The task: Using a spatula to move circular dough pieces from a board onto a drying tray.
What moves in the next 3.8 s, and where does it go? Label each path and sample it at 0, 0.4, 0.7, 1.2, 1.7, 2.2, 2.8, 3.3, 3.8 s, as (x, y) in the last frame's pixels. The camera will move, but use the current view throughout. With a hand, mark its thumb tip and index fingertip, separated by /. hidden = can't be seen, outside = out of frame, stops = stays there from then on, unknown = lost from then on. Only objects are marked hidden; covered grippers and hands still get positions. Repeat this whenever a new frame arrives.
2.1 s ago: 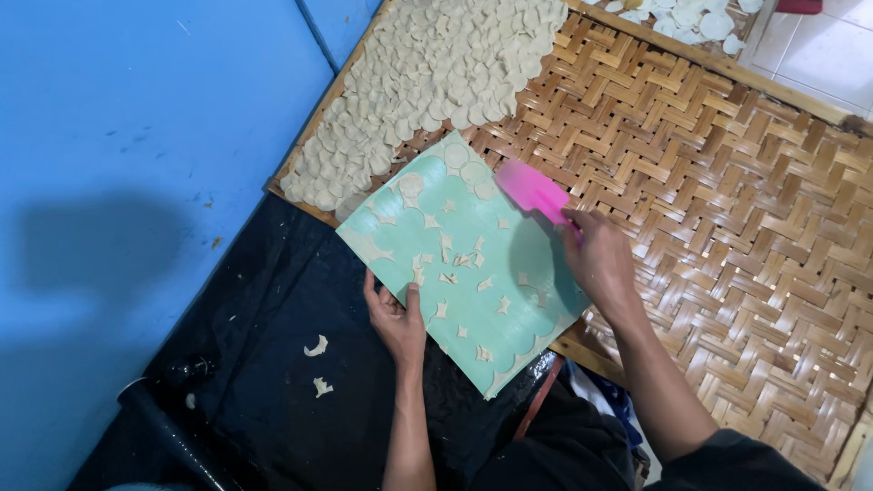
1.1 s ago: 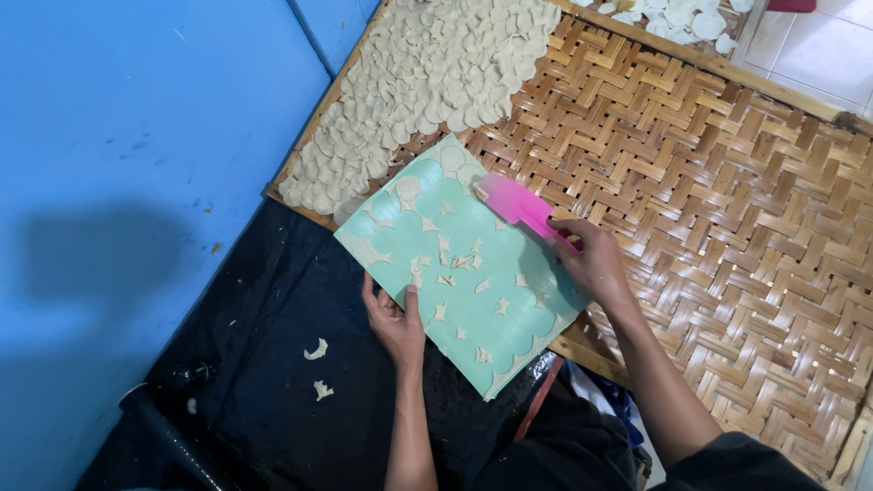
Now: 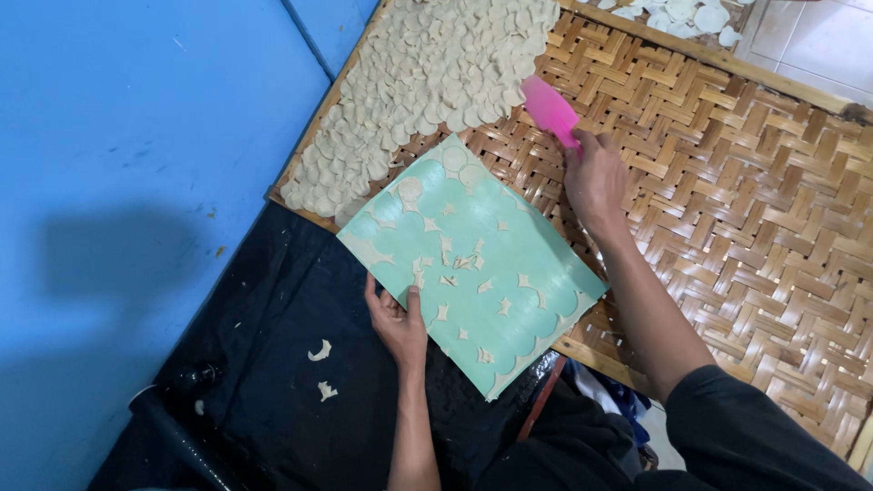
pink spatula: (552, 113) (524, 166) (523, 186) (512, 185) (504, 188) (552, 140) (563, 108) (513, 170) (501, 174)
round dough piece: (471, 175) (471, 175) (471, 175) (471, 175) (462, 172) (525, 117) (525, 89) hidden hidden
right hand: (570, 149)/(576, 134) (551, 203)/(556, 184) (550, 222)/(552, 201) (542, 219)/(542, 201) (534, 224)/(534, 210) (572, 179)/(576, 165) (578, 143)/(584, 129) (543, 209)/(543, 189) (526, 209)/(528, 192)

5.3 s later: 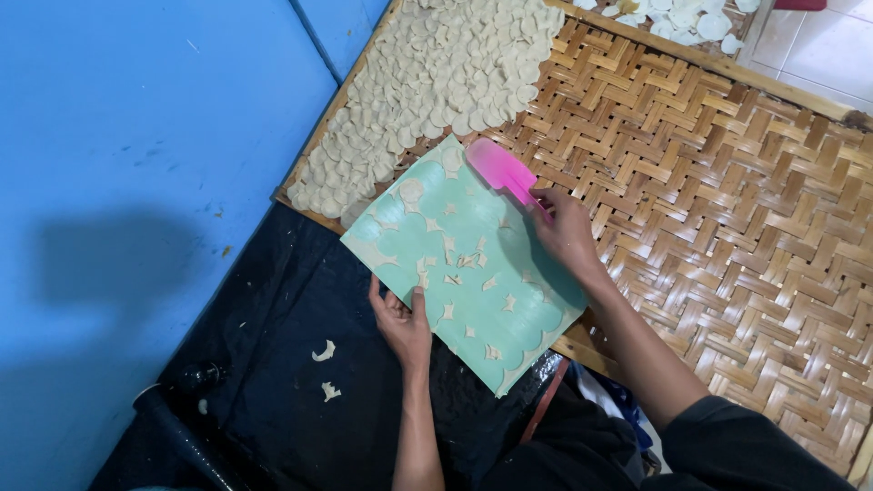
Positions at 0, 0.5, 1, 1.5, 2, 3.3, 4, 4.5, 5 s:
pink spatula: (503, 172) (491, 174) (493, 174) (534, 150) (571, 101) (457, 201) (462, 196) (490, 206) (487, 200)
round dough piece: (453, 160) (453, 160) (453, 150) (504, 125) (541, 79) hidden hidden hidden hidden
round dough piece: (411, 191) (411, 191) (411, 191) (411, 191) (411, 191) (411, 191) (421, 171) (452, 189) (449, 179)
right hand: (531, 207)/(534, 192) (515, 205)/(516, 193) (519, 211)/(512, 200) (556, 190)/(551, 180) (587, 134)/(587, 131) (487, 227)/(488, 214) (488, 228)/(480, 220) (519, 242)/(517, 232) (524, 237)/(519, 228)

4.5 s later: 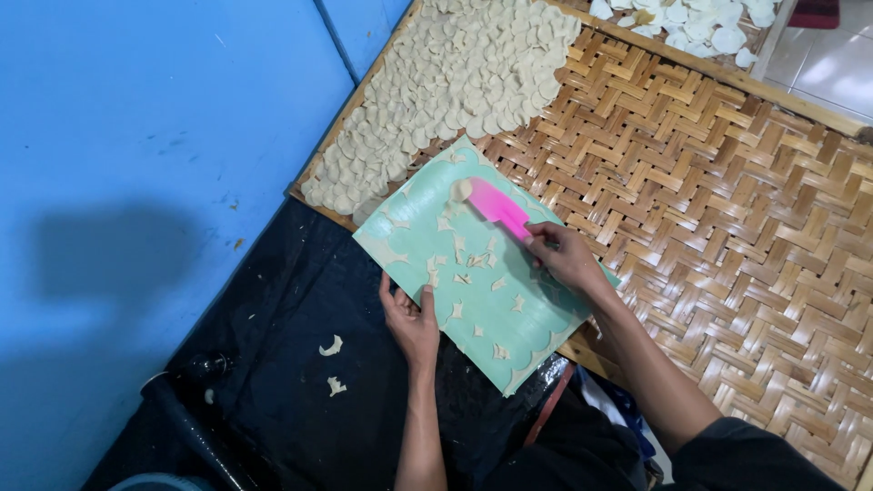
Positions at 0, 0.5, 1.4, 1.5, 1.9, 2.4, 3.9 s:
pink spatula: (498, 207) (496, 201) (486, 209) (489, 204) (508, 203) (494, 201) (590, 100)
right hand: (526, 245)/(523, 235) (531, 240)/(526, 231) (520, 240)/(519, 223) (523, 242)/(521, 224) (538, 240)/(541, 223) (529, 235)/(527, 217) (613, 146)/(616, 126)

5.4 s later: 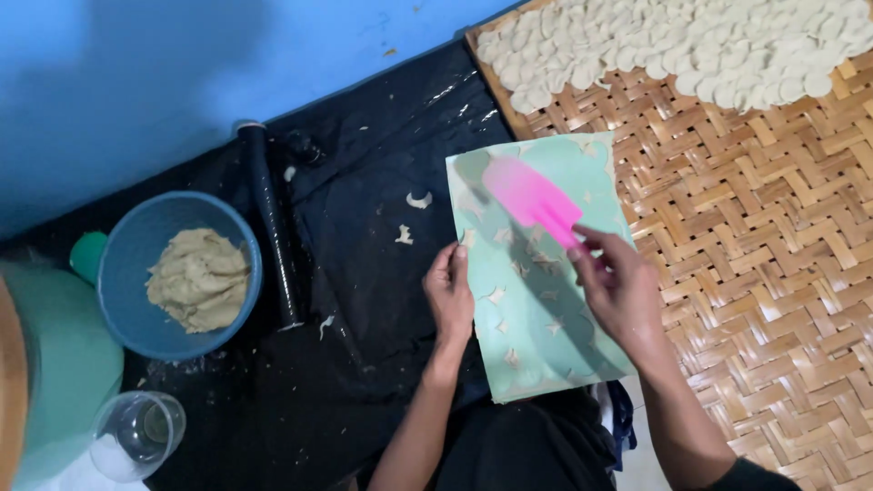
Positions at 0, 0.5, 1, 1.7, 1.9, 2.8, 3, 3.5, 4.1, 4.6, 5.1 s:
mint green board: (543, 266) (298, 277) (215, 334) (222, 344) (225, 339) (268, 336) (263, 346) (258, 359) (366, 284) (407, 227) (412, 223)
pink spatula: (533, 199) (512, 209) (450, 213) (420, 239) (446, 230) (426, 201) (405, 198) (352, 216) (464, 181) (476, 203) (437, 254)
crescent-shaped dough scrap: (420, 202) (420, 202) (416, 207) (387, 234) (413, 224) (395, 192) (375, 197) (321, 214) (429, 171) (447, 189) (406, 246)
small jagged dough scrap: (404, 235) (404, 235) (404, 235) (404, 235) (404, 235) (404, 235) (404, 235) (311, 213) (421, 170) (444, 193) (402, 247)
left hand: (462, 251)/(465, 245) (215, 350)/(228, 336) (136, 435)/(163, 410) (144, 442)/(165, 410) (144, 438)/(165, 411) (174, 415)/(195, 393) (181, 422)/(200, 394) (171, 435)/(188, 410) (287, 310)/(295, 294) (349, 233)/(335, 231) (391, 248)/(391, 273)
right hand: (573, 251)/(578, 229) (544, 242)/(550, 226) (495, 237)/(492, 226) (463, 261)/(459, 255) (489, 258)/(485, 249) (463, 236)/(462, 228) (441, 217)/(443, 206) (392, 231)/(390, 227) (503, 221)/(502, 206) (519, 251)/(513, 220) (482, 297)/(473, 267)

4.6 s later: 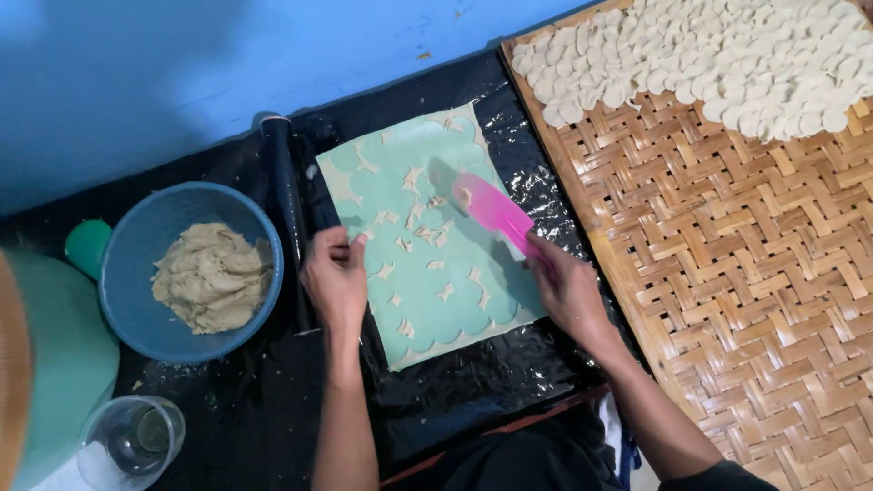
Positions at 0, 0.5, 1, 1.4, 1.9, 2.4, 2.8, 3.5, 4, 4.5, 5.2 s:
pink spatula: (495, 213) (454, 263) (448, 258) (488, 242) (470, 289) (488, 261) (463, 290) (456, 285) (475, 272) (469, 272) (475, 267)
crescent-shaped dough scrap: (465, 196) (422, 253) (417, 252) (455, 231) (439, 279) hidden hidden hidden hidden hidden hidden
small jagged dough scrap: (460, 199) (415, 251) (410, 251) (448, 234) hidden hidden hidden hidden hidden hidden hidden
left hand: (363, 236)/(349, 232) (404, 253)/(402, 278) (386, 264)/(390, 277) (375, 324)/(373, 348) (416, 289)/(418, 334) (418, 284)/(424, 316) (416, 285)/(423, 313) (419, 283)/(419, 314) (423, 280)/(418, 278) (426, 285)/(420, 272) (427, 292)/(416, 268)
right hand: (536, 264)/(532, 233) (498, 310)/(490, 278) (491, 303)/(483, 271) (523, 284)/(527, 269) (522, 338)/(514, 305) (540, 314)/(524, 275) (516, 325)/(502, 297) (502, 323)/(493, 298) (521, 313)/(515, 290) (518, 315)/(513, 291) (521, 311)/(513, 281)

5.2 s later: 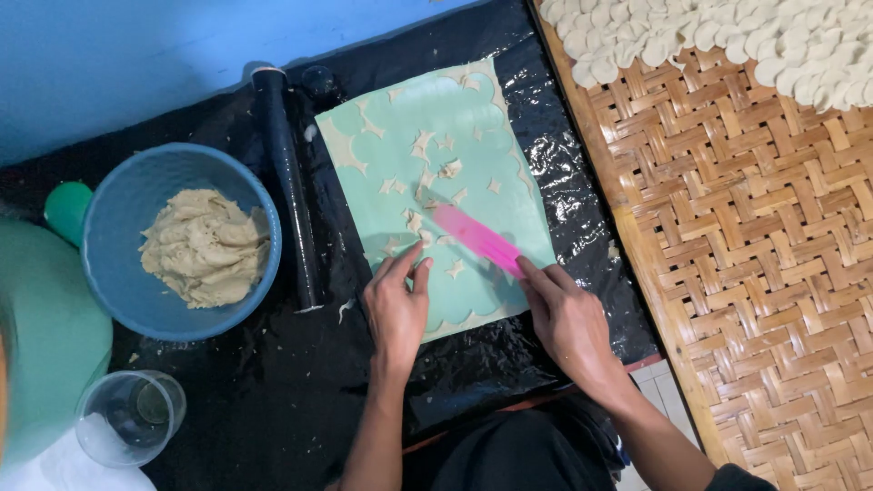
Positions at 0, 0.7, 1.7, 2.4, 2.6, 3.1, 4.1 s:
pink spatula: (480, 240) (466, 256) (454, 280) (458, 276) (507, 240) (550, 284) (524, 246)
left hand: (429, 265)/(418, 240) (419, 253)/(418, 247) (419, 254)/(416, 252) (418, 253)/(421, 254) (421, 273)/(396, 246) (408, 336)/(389, 320) (365, 327)/(399, 308)
right hand: (525, 287)/(518, 256) (511, 302)/(510, 278) (504, 327)/(487, 287) (508, 326)/(495, 287) (553, 302)/(549, 267) (588, 354)/(592, 313) (568, 303)/(566, 270)

